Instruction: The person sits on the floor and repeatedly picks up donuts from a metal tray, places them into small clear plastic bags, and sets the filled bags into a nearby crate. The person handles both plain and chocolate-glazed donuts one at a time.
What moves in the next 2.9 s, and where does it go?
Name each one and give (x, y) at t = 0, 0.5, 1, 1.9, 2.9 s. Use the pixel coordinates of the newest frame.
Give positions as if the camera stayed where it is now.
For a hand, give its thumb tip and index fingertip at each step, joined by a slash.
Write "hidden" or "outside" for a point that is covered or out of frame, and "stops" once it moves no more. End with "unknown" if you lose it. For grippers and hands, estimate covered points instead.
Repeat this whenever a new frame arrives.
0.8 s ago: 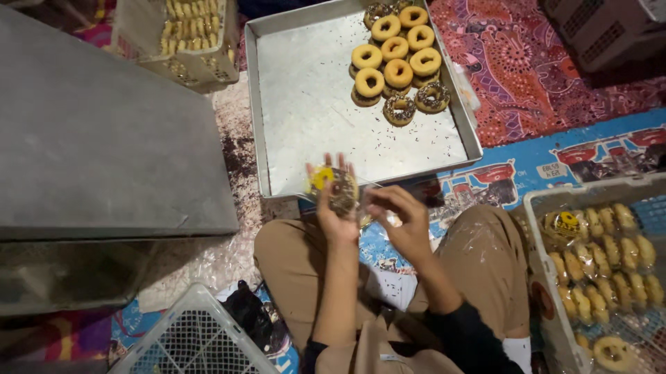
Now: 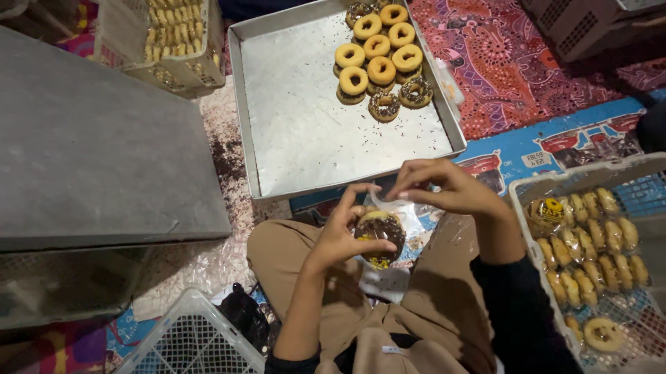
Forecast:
chocolate sprinkle donut in clear bag: (380, 236) (364, 234) (367, 244) (336, 252) (298, 236)
left hand: (393, 250)/(377, 190) (381, 248)/(360, 189) (382, 256)/(370, 212) (330, 255)/(328, 252) (282, 242)/(281, 245)
right hand: (402, 196)/(394, 193) (434, 180)/(423, 162) (379, 246)/(372, 231) (409, 218)/(407, 197) (320, 231)/(316, 230)

